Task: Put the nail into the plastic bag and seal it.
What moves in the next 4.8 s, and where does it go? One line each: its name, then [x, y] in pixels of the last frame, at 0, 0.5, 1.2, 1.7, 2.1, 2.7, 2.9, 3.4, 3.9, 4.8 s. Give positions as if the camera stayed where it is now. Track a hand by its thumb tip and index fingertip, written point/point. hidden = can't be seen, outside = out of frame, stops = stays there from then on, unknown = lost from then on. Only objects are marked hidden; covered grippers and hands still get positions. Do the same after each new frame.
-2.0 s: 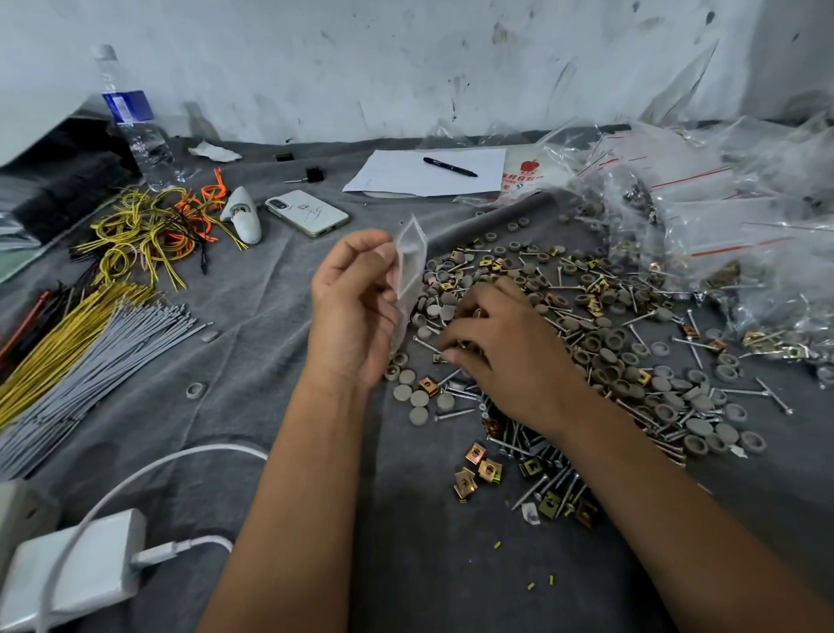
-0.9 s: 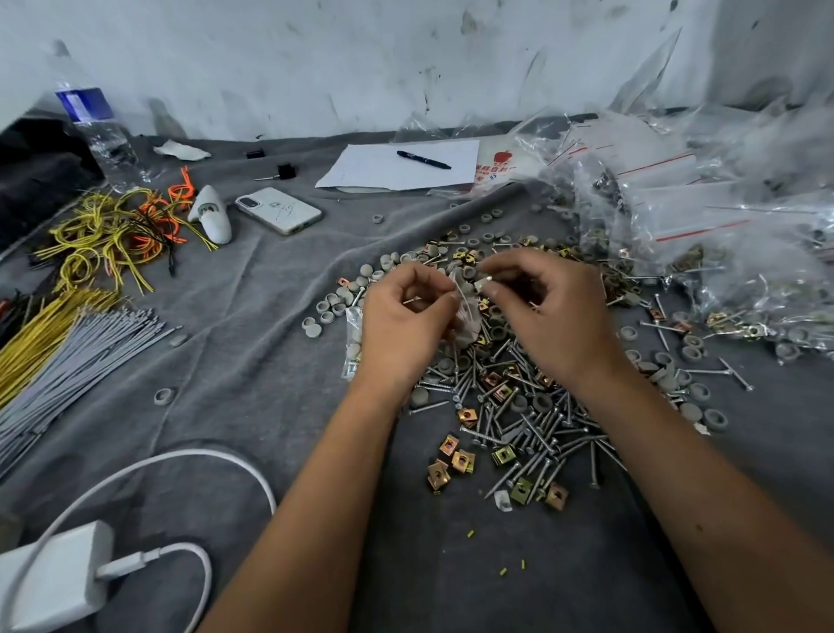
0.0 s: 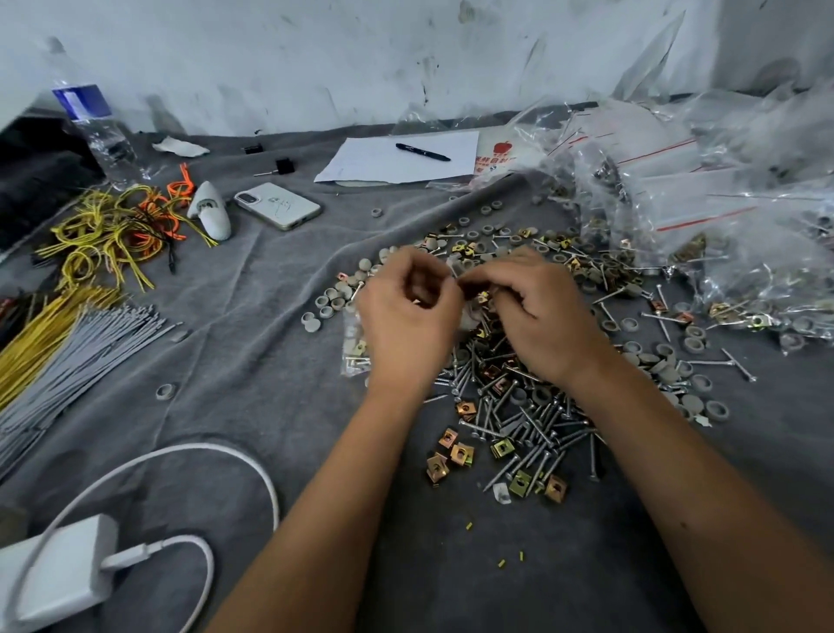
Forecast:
clear zip bag with hardware: [357, 339] [384, 337] [374, 336] [368, 335] [350, 330] [364, 329] [364, 330] [363, 344] [442, 284] [436, 281]
left hand: [448, 287]/[451, 282] [493, 317]/[500, 310] [469, 320]/[473, 319] [464, 313]/[467, 316] [407, 283]/[420, 269] [461, 304]/[448, 285] [462, 292]/[453, 288] [449, 269]/[435, 266] [424, 260]/[407, 256] [414, 258]/[398, 257]
right hand: [496, 289]/[461, 277] [512, 311]/[507, 294] [510, 297]/[513, 285] [482, 300]/[474, 281] [490, 308]/[486, 296] [485, 271]/[492, 270] [485, 271]/[492, 270] [466, 307]/[455, 283] [475, 301]/[480, 293] [474, 302]/[475, 293]

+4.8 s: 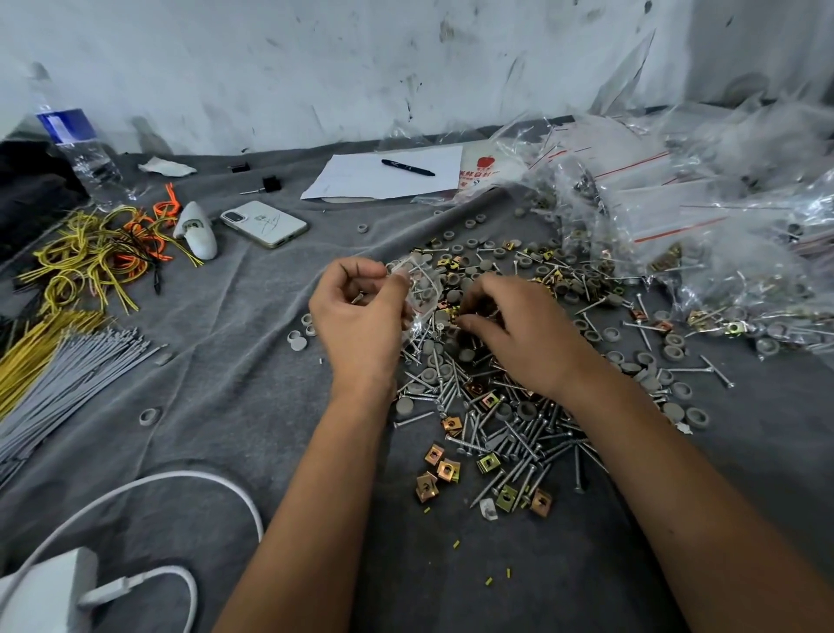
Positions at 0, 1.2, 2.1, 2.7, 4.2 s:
clear zip bag with hardware: [420, 298] [415, 294] [344, 347] [342, 350] [481, 281]
left hand: [397, 275]/[381, 275] [395, 277]/[380, 276] [431, 297]/[423, 295] [425, 285]/[420, 283] [440, 283]/[464, 312]
right hand: [458, 317]/[459, 307] [450, 338]/[445, 305] [469, 305]/[465, 294] [466, 303]/[448, 285] [504, 260]/[495, 272]

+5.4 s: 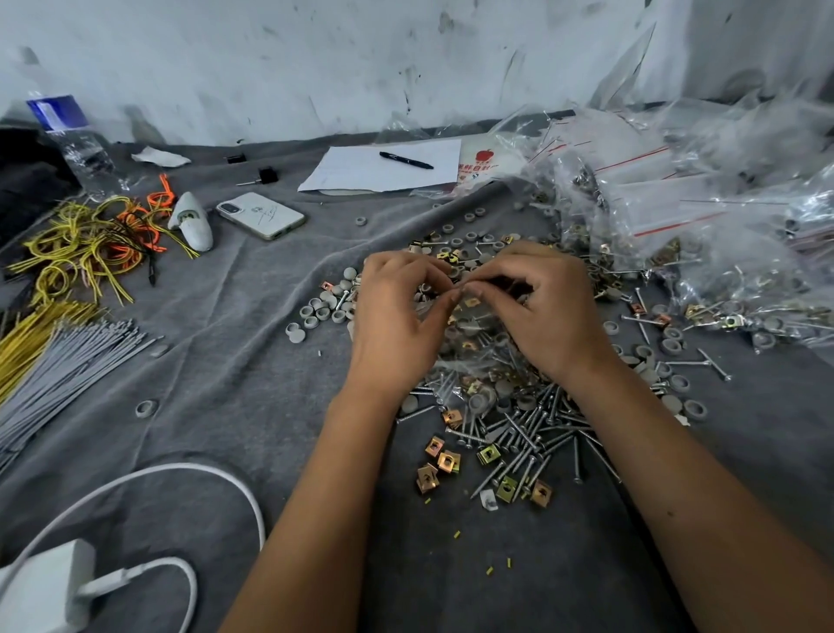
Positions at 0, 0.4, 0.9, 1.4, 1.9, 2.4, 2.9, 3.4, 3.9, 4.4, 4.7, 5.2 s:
clear zip bag with hardware: [472, 346] [473, 347] [471, 343] [470, 345] [472, 344] [472, 341] [479, 333] [475, 343] [473, 342] [471, 336] [458, 324] [553, 238]
left hand: [458, 291]/[452, 292] [456, 297]/[453, 299] [449, 293]/[447, 300] [453, 295]/[449, 297] [453, 294]/[451, 298] [448, 289]/[446, 289] [439, 290]/[437, 289] [448, 299]/[448, 301] [446, 294]/[444, 291] [429, 289]/[424, 300] [420, 277]/[415, 287] [542, 295]/[522, 275]
right hand: [468, 285]/[469, 277] [465, 291]/[469, 289] [476, 283]/[478, 285] [474, 287]/[474, 283] [476, 284]/[476, 280] [484, 273]/[485, 271] [497, 260]/[497, 261] [475, 281]/[476, 275] [477, 275]/[475, 273] [492, 265]/[492, 259] [468, 290]/[471, 291] [576, 230]/[568, 242]

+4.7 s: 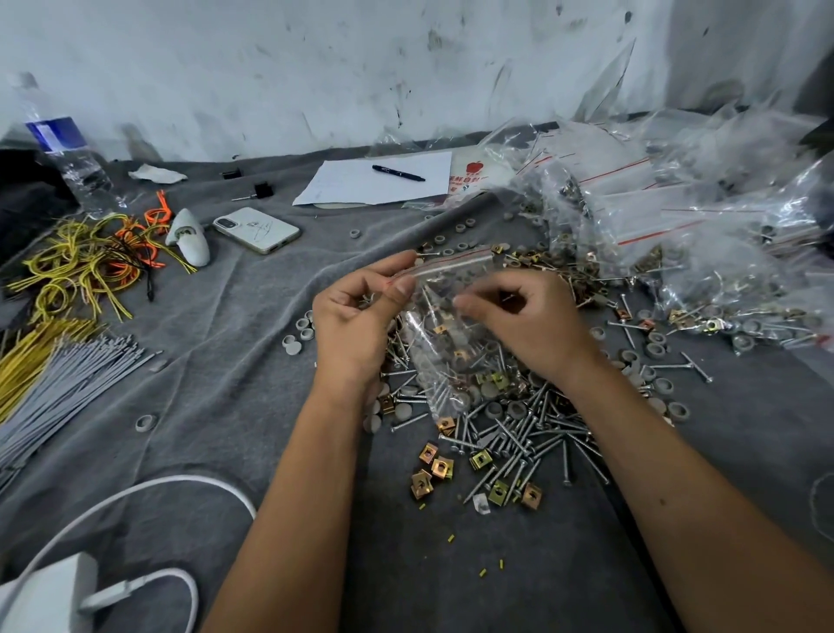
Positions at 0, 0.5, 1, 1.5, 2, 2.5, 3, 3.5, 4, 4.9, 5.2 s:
clear zip bag with hardware: [450, 333] [536, 249] [728, 233] [725, 259] stops
clear zip bag: hidden hidden hidden outside outside [498, 337] [453, 278] [450, 285] [458, 282] [339, 238] [293, 352]
left hand: [412, 288]/[407, 298] [529, 304]/[510, 285] [741, 309]/[754, 283] [833, 359]/[822, 333] outside [484, 334]/[469, 331] [463, 262]/[422, 277] [445, 299]/[453, 314] [465, 300]/[455, 303] [309, 264]/[306, 268] [367, 292]/[366, 290]
right hand: [458, 301]/[462, 301] [560, 241]/[553, 252] [770, 266]/[771, 249] outside outside [555, 289]/[553, 287] [462, 330]/[470, 297] [488, 296]/[479, 308] [502, 286]/[507, 300] [449, 360]/[450, 344] [444, 359]/[435, 332]

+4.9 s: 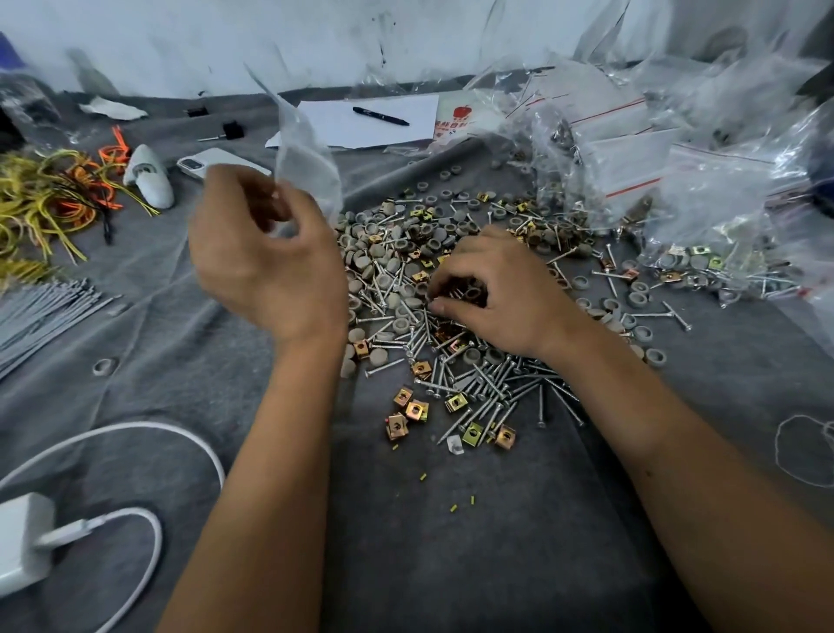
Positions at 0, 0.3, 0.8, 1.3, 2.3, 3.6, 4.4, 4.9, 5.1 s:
clear zip bag: [306, 163] [260, 293] [283, 316] [325, 276] [435, 262] [431, 263] [442, 269] [438, 265] [435, 265]
left hand: [273, 191]/[269, 197] [341, 231]/[340, 229] [381, 264]/[395, 267] [422, 253]/[427, 259] [415, 247]/[416, 263] [398, 238]/[398, 264] [427, 238]/[426, 266] [415, 237]/[418, 263] [407, 238]/[410, 267]
right hand: [427, 306]/[429, 290] [422, 306]/[413, 278] [437, 300]/[432, 280] [455, 242]/[447, 240] [487, 360]/[476, 341] [463, 260]/[458, 242] [459, 256]/[460, 239] [454, 267]/[455, 254] [459, 276]/[466, 264]

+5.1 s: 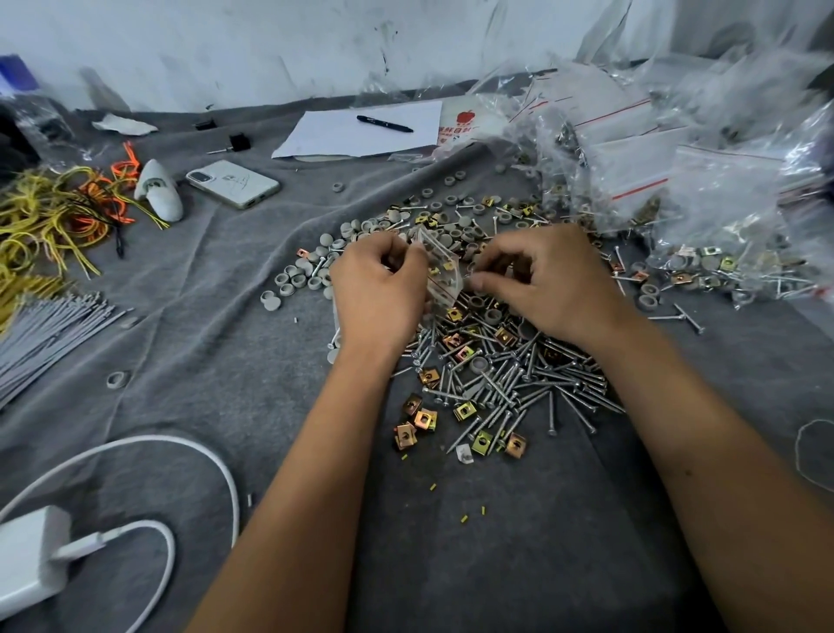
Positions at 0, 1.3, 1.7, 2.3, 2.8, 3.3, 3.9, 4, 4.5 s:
clear zip bag: [440, 271] [447, 272] [453, 276] [443, 272] [426, 263] [438, 267] [457, 287] [456, 287] [410, 254]
left hand: [413, 245]/[416, 274] [423, 249]/[426, 269] [435, 250]/[437, 273] [418, 247]/[422, 271] [398, 247]/[402, 270] [415, 247]/[418, 272] [443, 254]/[444, 280] [441, 254]/[444, 280] [385, 240]/[393, 258]
right hand: [465, 283]/[472, 270] [482, 317]/[493, 301] [477, 266]/[481, 256] [468, 282]/[462, 267] [464, 337]/[469, 326] [462, 337]/[477, 328] [475, 278]/[463, 260] [475, 278]/[463, 258] [473, 327]/[482, 319]

